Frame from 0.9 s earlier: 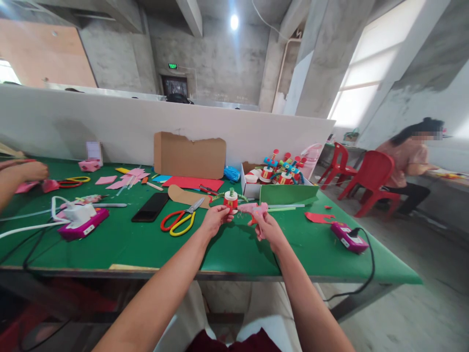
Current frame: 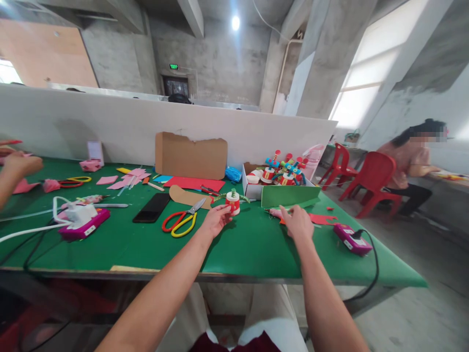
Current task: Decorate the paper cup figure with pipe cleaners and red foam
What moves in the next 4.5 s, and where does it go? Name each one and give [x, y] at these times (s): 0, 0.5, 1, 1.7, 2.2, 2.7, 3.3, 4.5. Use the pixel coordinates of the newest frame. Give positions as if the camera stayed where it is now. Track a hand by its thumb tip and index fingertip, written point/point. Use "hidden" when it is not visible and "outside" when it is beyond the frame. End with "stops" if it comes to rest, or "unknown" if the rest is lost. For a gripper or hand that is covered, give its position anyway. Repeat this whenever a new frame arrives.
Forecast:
paper cup figure with pipe cleaner arms: [232, 202] [232, 198] [235, 206] [236, 206] [237, 207] [237, 209] [238, 210] [232, 202]
left hand: [232, 207]/[229, 206] [231, 203]/[230, 201] [247, 199]/[248, 195] [244, 196]/[247, 195] [246, 195]/[248, 195] [248, 198]/[249, 198] [249, 198]/[250, 200] [203, 189]/[205, 188]
right hand: [278, 206]/[283, 213] [230, 201]/[232, 203] [255, 201]/[257, 202] [252, 201]/[254, 203] [251, 199]/[250, 199] [251, 201]/[247, 200] [251, 201]/[248, 199] [218, 225]/[226, 231]

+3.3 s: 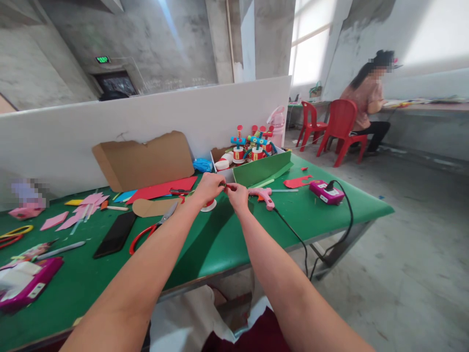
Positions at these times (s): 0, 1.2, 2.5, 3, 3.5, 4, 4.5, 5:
paper cup figure with pipe cleaner arms: [209, 203] [201, 197] [199, 198] [200, 197] [193, 196] stops
left hand: [221, 185]/[224, 186] [169, 192]/[172, 191] [194, 197]/[201, 188] [198, 199]/[202, 189] [187, 190]/[191, 187] [217, 198]/[214, 208] [213, 202]/[200, 212] [212, 202]/[202, 212]
right hand: [226, 187]/[222, 186] [195, 225]/[205, 228] [216, 202]/[213, 195] [215, 203]/[213, 193] [209, 196]/[208, 202] [215, 184]/[219, 192] [203, 206]/[214, 205] [202, 205]/[213, 206]

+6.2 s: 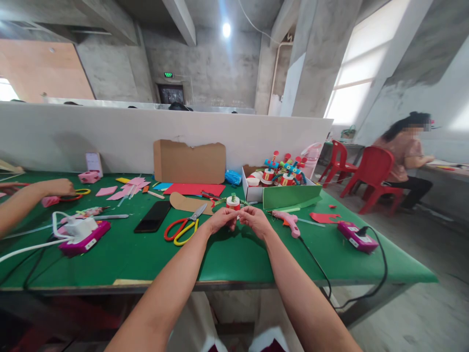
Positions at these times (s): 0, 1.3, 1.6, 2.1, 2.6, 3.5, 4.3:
left hand: [242, 212]/[237, 221] [244, 216]/[239, 224] [244, 219]/[238, 226] [244, 232]/[239, 240] [193, 221]/[192, 224] [193, 233]/[191, 233] [189, 227]/[191, 221]
right hand: [238, 211]/[240, 213] [241, 206]/[245, 215] [236, 211]/[240, 219] [234, 216]/[235, 224] [221, 219]/[223, 226] [215, 237]/[218, 241] [217, 238]/[219, 241]

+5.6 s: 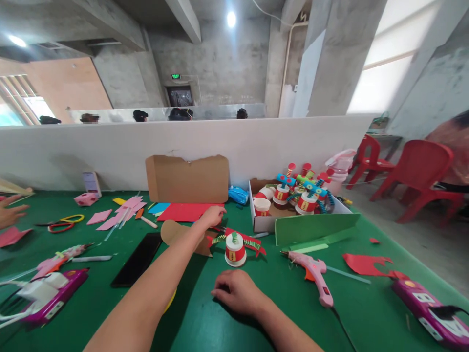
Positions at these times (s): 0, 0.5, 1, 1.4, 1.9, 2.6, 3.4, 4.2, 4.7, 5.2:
red foam strip: [245, 237] [245, 237] [247, 241] [244, 236] [236, 220] stops
left hand: [222, 215]/[227, 214] [225, 222]/[228, 222] [229, 237]/[231, 233] [229, 229]/[229, 228] [220, 221]/[219, 222] [229, 222]/[232, 224] [303, 262]/[308, 256] [296, 256]/[305, 264] [225, 199]/[228, 200] [230, 247]/[234, 242]

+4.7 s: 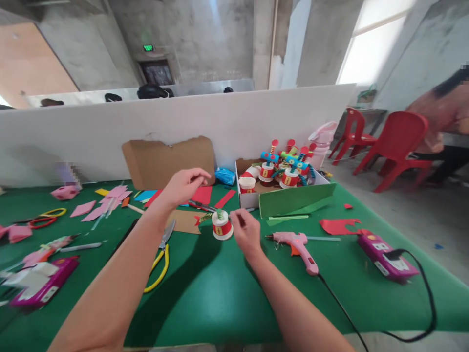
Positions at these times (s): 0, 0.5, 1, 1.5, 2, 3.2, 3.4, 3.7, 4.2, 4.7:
paper cup figure with pipe cleaner arms: [221, 224] [224, 225] [241, 204] [210, 239] [216, 229] [223, 224] [222, 224] [221, 224] [222, 225] [226, 219]
red utility knife: [201, 206] [201, 206] [201, 206] [209, 210] [197, 198] [206, 242] stops
large red foam sheet: [192, 197] [192, 197] [192, 197] [192, 197] [192, 197] [192, 197] [157, 194] [166, 188] [170, 189] [176, 195]
left hand: [206, 177]/[212, 179] [217, 223]/[222, 218] [200, 196]/[206, 198] [201, 204]/[205, 205] [196, 206]/[196, 202] [183, 205]/[184, 200] [190, 201]/[195, 197] [182, 190]/[187, 191] [179, 190]/[184, 190] [186, 181]/[188, 182]
right hand: [232, 213]/[228, 219] [223, 225]/[227, 210] [239, 206]/[251, 194] [210, 248]/[209, 228] [215, 237]/[218, 219] [222, 226]/[228, 211] [222, 227]/[226, 212] [221, 228]/[224, 214] [222, 228]/[224, 214] [226, 223]/[228, 208]

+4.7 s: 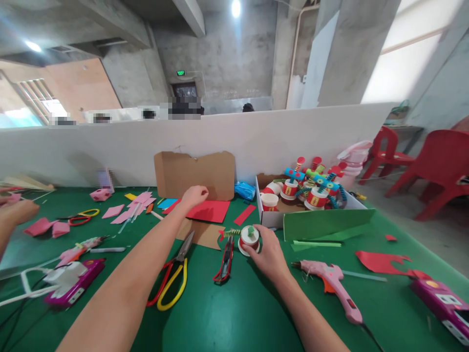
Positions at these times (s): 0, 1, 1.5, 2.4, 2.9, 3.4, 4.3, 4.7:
large red foam sheet: [204, 210] [204, 210] [204, 210] [204, 210] [204, 210] [204, 210] [197, 196] hidden
large torn cardboard lid: [195, 174] [206, 160] [416, 145] outside outside [375, 255] stops
left hand: [206, 194]/[208, 194] [206, 146]/[204, 144] [412, 149]/[394, 154] [352, 266]/[354, 267] [344, 262]/[349, 261] [225, 183]/[228, 182] [198, 197]/[202, 195] unknown
right hand: [247, 243]/[250, 227] [241, 246]/[258, 217] [246, 242]/[262, 217] [248, 241]/[255, 221] [247, 242]/[254, 222] [250, 241]/[253, 226] [234, 258]/[230, 265] [232, 259]/[229, 267]

